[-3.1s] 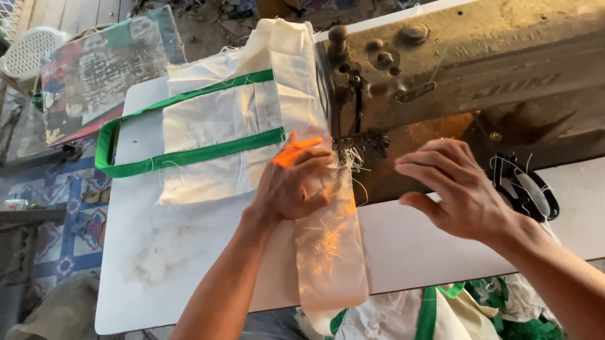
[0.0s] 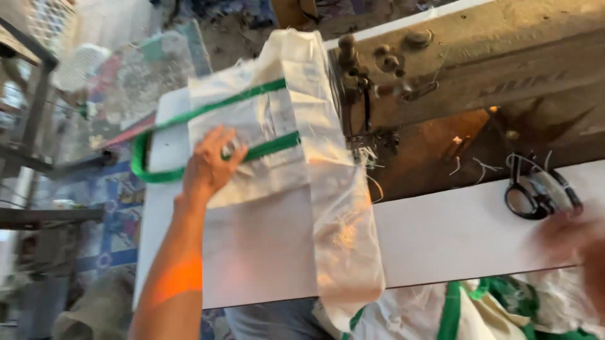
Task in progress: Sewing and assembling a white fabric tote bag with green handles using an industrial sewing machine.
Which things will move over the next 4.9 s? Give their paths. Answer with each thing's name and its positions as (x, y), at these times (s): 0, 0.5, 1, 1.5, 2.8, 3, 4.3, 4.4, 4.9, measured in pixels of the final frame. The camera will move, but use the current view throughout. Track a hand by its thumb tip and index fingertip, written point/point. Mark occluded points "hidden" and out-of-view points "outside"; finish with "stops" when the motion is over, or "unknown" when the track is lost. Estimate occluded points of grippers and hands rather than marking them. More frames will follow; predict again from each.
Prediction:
white tote bag with green handles: (279, 142) (297, 262) (307, 268) (283, 241) (282, 255) (281, 259) (274, 247) stops
left hand: (244, 153)/(231, 135) (318, 319)/(299, 301) (315, 166)/(320, 168) (301, 151)/(306, 145) (328, 167)/(315, 157) (322, 165)/(313, 162) (358, 185)/(350, 176) (368, 199)/(358, 184) (354, 173)/(351, 174)

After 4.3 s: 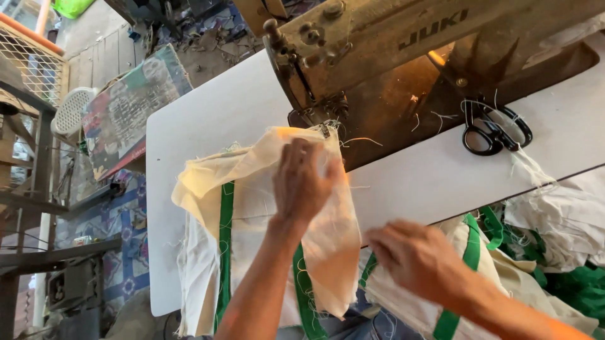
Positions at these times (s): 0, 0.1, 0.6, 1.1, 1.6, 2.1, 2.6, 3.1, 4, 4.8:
white tote bag with green handles: (265, 227) (266, 226) (265, 226) (262, 220) (262, 196) (264, 210) (259, 214) (263, 219) (269, 222) (270, 219)
left hand: (332, 158)/(323, 151) (345, 170)/(333, 158) (324, 147)/(322, 149) (329, 152)/(326, 155) (324, 152)/(324, 154) (339, 209)/(326, 173) (327, 231)/(324, 212) (327, 243)/(329, 235) (302, 286)/(299, 285) (306, 318)/(324, 301)
right hand: (372, 243)/(365, 243) (374, 222)/(374, 224) (330, 227)/(328, 183) (327, 247)/(322, 191) (330, 237)/(322, 186) (355, 265)/(323, 210) (358, 275)/(318, 217) (364, 309)/(375, 304) (344, 274)/(351, 250) (353, 301)/(353, 253)

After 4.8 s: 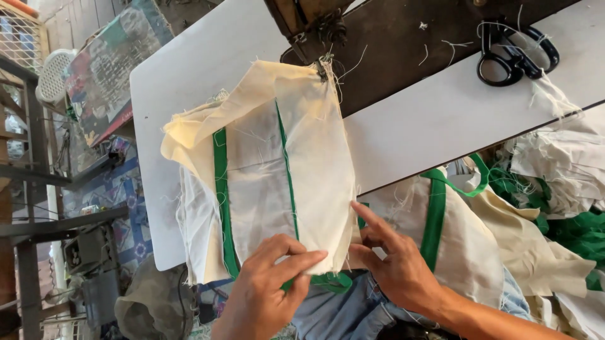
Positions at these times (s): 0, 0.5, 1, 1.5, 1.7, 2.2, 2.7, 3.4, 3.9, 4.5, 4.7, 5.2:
white tote bag with green handles: (265, 170) (263, 174) (268, 174) (266, 173) (267, 173) (268, 175) (272, 174) (262, 184) (235, 177) (249, 175) (241, 171) (246, 171)
left hand: (307, 264)/(325, 248) (316, 241)/(326, 236) (343, 262)/(332, 255) (341, 262)/(351, 253) (346, 255)/(353, 250) (354, 254)/(353, 253) (374, 283)/(364, 256) (341, 273)/(346, 268) (278, 258)/(278, 251) (303, 270)/(312, 255) (282, 258)/(277, 239) (299, 267)/(316, 254)
right hand: (356, 248)/(355, 202) (364, 237)/(347, 232) (357, 251)/(361, 223) (354, 260)/(346, 249) (357, 256)/(350, 251) (353, 255)/(349, 256) (358, 263)/(350, 256) (366, 247)/(357, 221) (342, 141)/(359, 160) (343, 150)/(337, 156) (334, 152)/(322, 143) (333, 133)/(332, 139)

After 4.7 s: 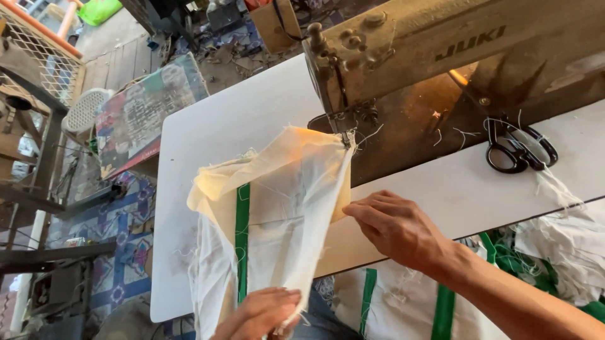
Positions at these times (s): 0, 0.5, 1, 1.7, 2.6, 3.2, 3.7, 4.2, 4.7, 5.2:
white tote bag with green handles: (269, 227) (277, 228) (280, 227) (284, 230) (291, 234) (286, 203) (289, 196) (281, 192) (286, 188) (279, 182)
left hand: (301, 323)/(299, 302) (323, 336)/(340, 323) (336, 315)/(350, 321) (345, 213)/(343, 185) (360, 217)/(358, 189) (350, 193)/(355, 171) (347, 182)/(350, 166) (340, 171)/(344, 158) (361, 192)/(354, 165) (352, 196)/(349, 164)
right hand: (356, 218)/(347, 209) (361, 201)/(360, 207) (374, 211)/(364, 213) (362, 218)/(366, 227) (374, 221)/(366, 222) (359, 182)/(358, 191) (349, 167)/(360, 170) (350, 153)/(349, 160) (372, 220)/(380, 222) (374, 227)/(367, 226)

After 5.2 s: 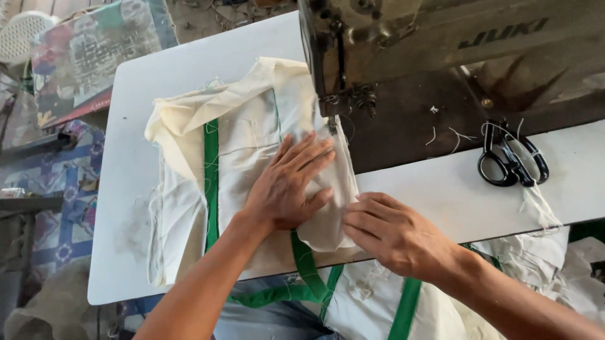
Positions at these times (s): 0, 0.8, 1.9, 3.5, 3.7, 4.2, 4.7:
white tote bag with green handles: (251, 165) (239, 146) (241, 133) (234, 106) (232, 106) (228, 101) (229, 94)
left hand: (331, 189)/(333, 153) (325, 170)/(328, 137) (337, 190)/(337, 172) (334, 184)/(338, 151) (328, 192)/(335, 149) (326, 158)/(328, 134) (322, 146)/(325, 128)
right hand: (353, 232)/(345, 228) (342, 203)/(338, 205) (349, 179)/(343, 187) (350, 165)/(342, 158) (350, 176)/(334, 145) unknown

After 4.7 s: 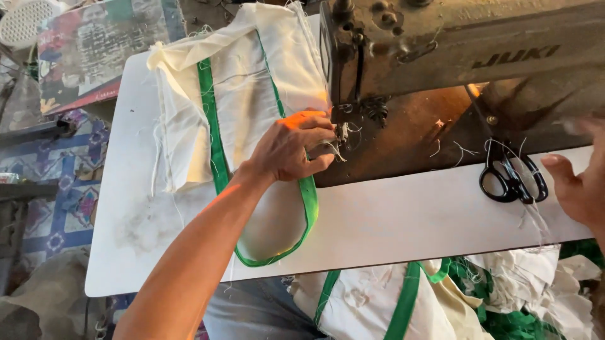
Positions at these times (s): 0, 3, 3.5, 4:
white tote bag with green handles: (241, 99) (142, 281) (144, 284) outside
white tote bag with green handles: (376, 302) (376, 302) (376, 302) (432, 327)
left hand: (330, 156)/(333, 138) (263, 253)/(247, 277) (197, 197)/(194, 214) (314, 335)/outside
right hand: (549, 153)/(576, 123) (321, 202)/(355, 202) unknown

